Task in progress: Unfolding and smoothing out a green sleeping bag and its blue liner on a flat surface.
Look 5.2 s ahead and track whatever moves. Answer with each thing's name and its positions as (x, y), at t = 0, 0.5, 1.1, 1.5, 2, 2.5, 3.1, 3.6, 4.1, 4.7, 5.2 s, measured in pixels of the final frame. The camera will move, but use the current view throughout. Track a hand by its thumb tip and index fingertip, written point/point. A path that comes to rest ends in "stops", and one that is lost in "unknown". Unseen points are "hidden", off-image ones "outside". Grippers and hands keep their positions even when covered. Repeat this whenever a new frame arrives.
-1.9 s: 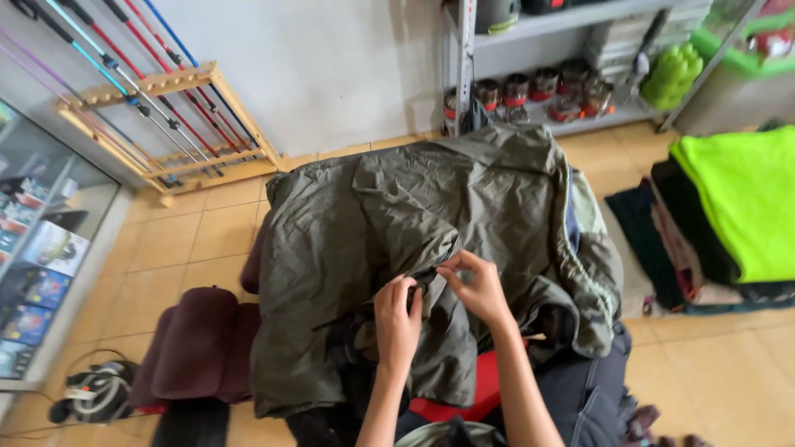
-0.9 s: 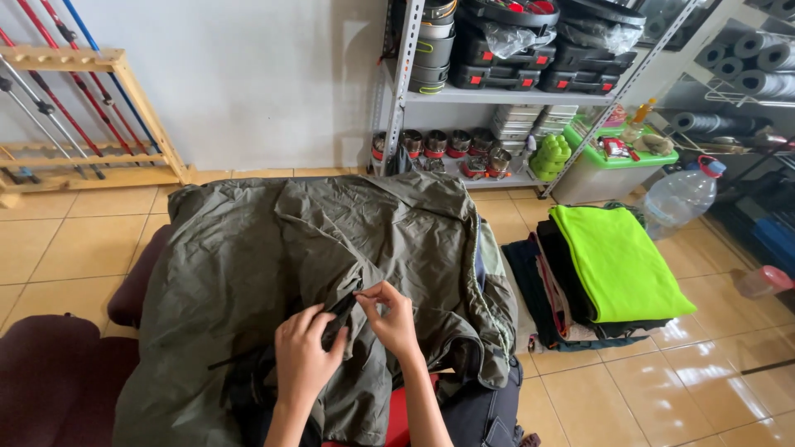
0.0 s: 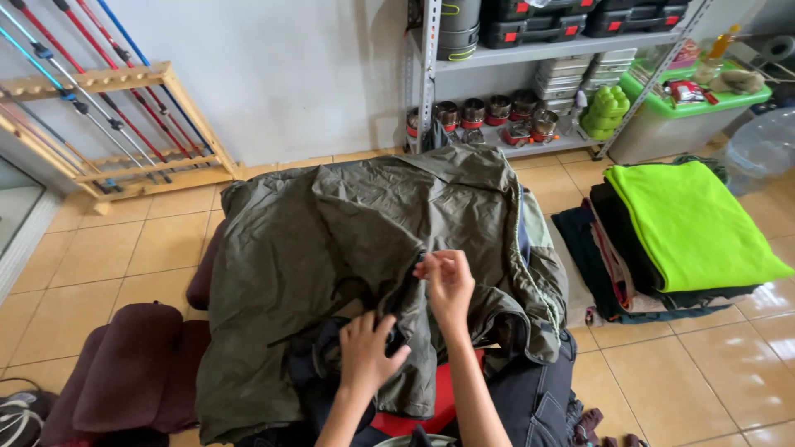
green sleeping bag with blue lining: (388, 273) (387, 269) (389, 271) (382, 269) (382, 268) (382, 266) (389, 252) (382, 329) (386, 328) (386, 331) (386, 338)
left hand: (407, 348)/(391, 319) (392, 321)/(388, 324) (209, 242)/(207, 237) (175, 288)/(158, 298) (248, 354)/(239, 333) (319, 406)/(298, 345) (227, 376)/(234, 362) outside outside/(329, 414) (244, 420)/(248, 392) outside
right hand: (430, 256)/(433, 260) (396, 316)/(400, 315) (334, 358)/(333, 315) (324, 372)/(312, 345) (413, 335)/(410, 319) (499, 344)/(527, 296) (551, 303)/(546, 278) (586, 419)/(571, 403) (569, 407)/(572, 409) (528, 292)/(504, 279) (523, 341)/(511, 323)

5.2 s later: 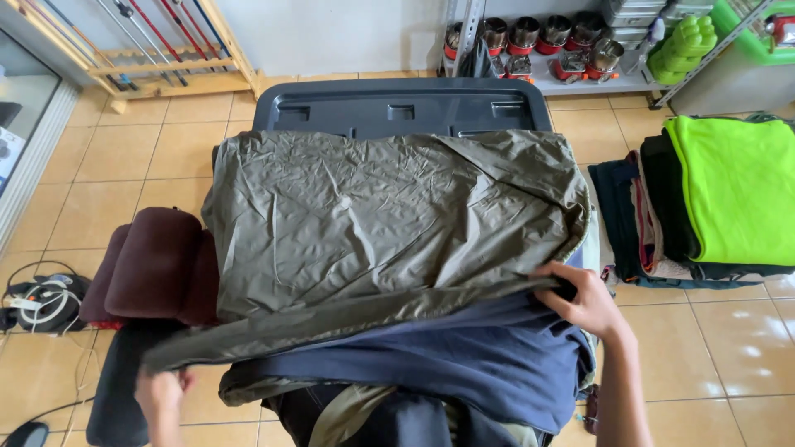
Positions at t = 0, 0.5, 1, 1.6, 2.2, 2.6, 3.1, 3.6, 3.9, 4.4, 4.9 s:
green sleeping bag with blue lining: (397, 273) (396, 226) (397, 249) (388, 280) (402, 280) (409, 268) (410, 280) (413, 268) (408, 258) (399, 195) (392, 151)
left hand: (167, 383)/(156, 365) (122, 94)/(122, 86) (293, 243)/(282, 220) (217, 304)/(220, 295) (289, 251)/(282, 239) (271, 189)/(269, 183) (291, 244)/(278, 212) (292, 268)/(275, 225) (209, 247)/(173, 253) (193, 96)/(184, 80) (250, 89)/(231, 69)
right hand: (544, 295)/(533, 276) (664, 167)/(666, 145) (556, 220)/(583, 206) (609, 293)/(609, 277) (587, 219)/(584, 207) (560, 182)/(563, 175) (530, 254)/(551, 241) (577, 189)/(567, 168) (553, 207)/(549, 170) (595, 106)/(624, 104) (563, 75)/(561, 80)

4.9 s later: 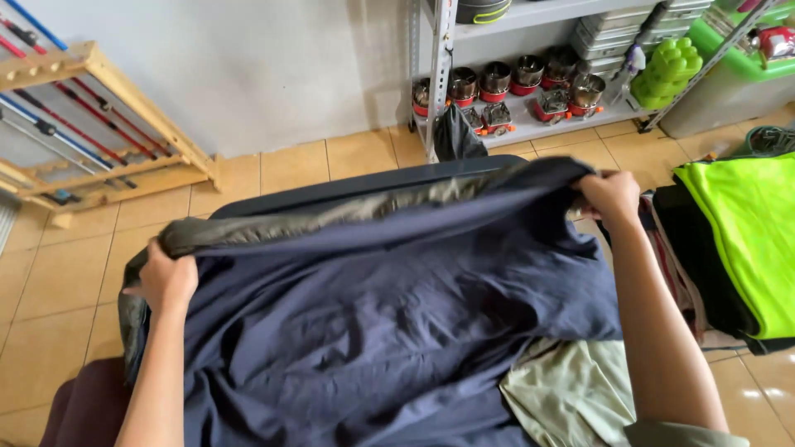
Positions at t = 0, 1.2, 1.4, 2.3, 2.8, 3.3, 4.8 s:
green sleeping bag with blue lining: (379, 317) (398, 351) (395, 356) (404, 385) (462, 389) (507, 397) (408, 413)
left hand: (181, 262)/(155, 236) (331, 393)/(334, 385) (316, 394)/(314, 379) (525, 406)/(582, 391) (626, 392)/(631, 377) (742, 402)/(766, 381) outside
right hand: (580, 185)/(578, 191) (495, 308)/(492, 306) (483, 339)/(493, 333) outside outside outside outside

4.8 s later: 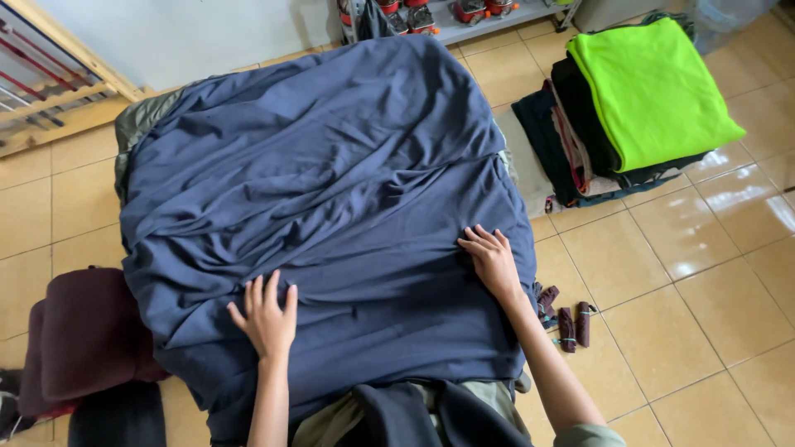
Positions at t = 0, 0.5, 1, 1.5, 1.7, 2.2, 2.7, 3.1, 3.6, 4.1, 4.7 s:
green sleeping bag with blue lining: (329, 230) (322, 224) (350, 202) (366, 198) (379, 195) (391, 195) (386, 200) (385, 202) (382, 201) (386, 200) (349, 220)
left hand: (293, 290)/(278, 275) (262, 301)/(261, 297) (364, 253)/(370, 247) (508, 227)/(500, 217) (502, 225)/(496, 225) (497, 220)/(493, 223) (498, 218)/(494, 221) (498, 220)/(493, 222) (498, 220)/(493, 223) (492, 247)/(506, 230) (337, 271)/(334, 253)
right hand: (468, 250)/(457, 242) (477, 261)/(466, 254) (524, 236)/(521, 231) (531, 232)/(528, 232) (536, 232)/(528, 235) (515, 221)/(517, 226) (510, 228)/(519, 225) (535, 223)/(524, 228) (533, 231)/(533, 230) (557, 223)/(550, 223) (454, 236)/(456, 235)

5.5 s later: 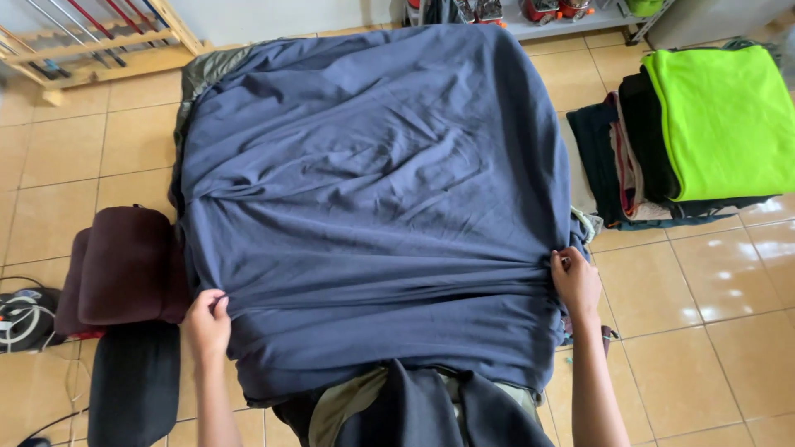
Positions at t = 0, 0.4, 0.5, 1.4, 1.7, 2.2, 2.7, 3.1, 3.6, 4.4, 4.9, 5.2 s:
green sleeping bag with blue lining: (373, 217) (382, 212) (383, 211) (371, 215) (369, 216) (366, 198) (349, 180) (335, 182) (328, 175) (336, 183) (346, 193) (353, 202)
left hand: (222, 298)/(220, 294) (211, 310)/(211, 297) (238, 278)/(236, 263) (370, 252)/(365, 232) (373, 252)/(364, 231) (333, 212)/(322, 187) (372, 182)/(360, 158) (370, 181)/(358, 158) (368, 178)/(355, 156) (374, 190)/(374, 168) (227, 219)/(210, 196) (208, 248)/(175, 235)
right hand: (555, 253)/(559, 260) (539, 240)/(548, 228) (508, 234)/(513, 216) (413, 249)/(412, 225) (549, 225)/(570, 214) (457, 200)/(454, 180) (398, 192)/(397, 170) (460, 172)/(462, 146) (501, 124)/(509, 102) (400, 189)/(392, 165) (467, 176)/(473, 152) (539, 188)/(554, 167)

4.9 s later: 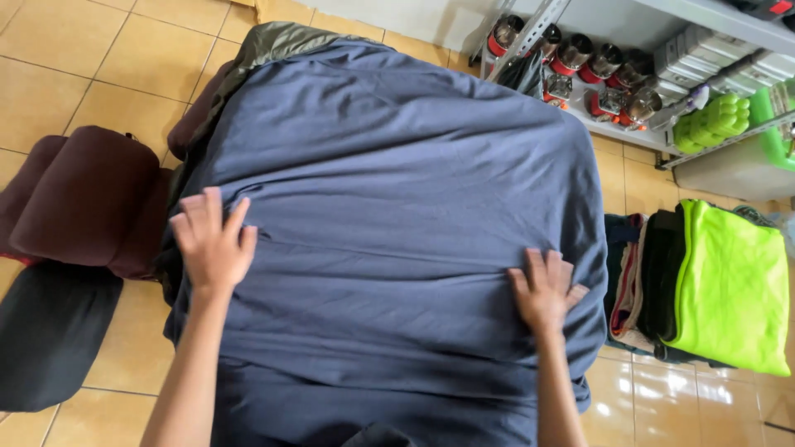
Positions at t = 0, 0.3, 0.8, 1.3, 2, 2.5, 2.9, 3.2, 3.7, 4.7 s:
green sleeping bag with blue lining: (391, 248) (393, 258) (400, 278) (411, 267) (414, 282) (417, 284) (431, 286) (469, 260) (471, 244) (443, 258)
left hand: (252, 228)/(244, 199) (217, 253)/(186, 229) (184, 282)/(172, 281) (365, 262)/(366, 232) (203, 349)/(197, 321) (182, 387)/(183, 372) (140, 315)/(152, 298) (145, 135)/(136, 125) (144, 228)/(142, 215) (382, 301)/(390, 275)
right hand: (515, 274)/(529, 252) (573, 308)/(595, 296) (587, 350)/(600, 338) (423, 284)/(431, 257) (569, 406)/(576, 385) outside (600, 445)/outside (677, 340)/(694, 335) (713, 328)/(721, 330) (446, 315)/(459, 290)

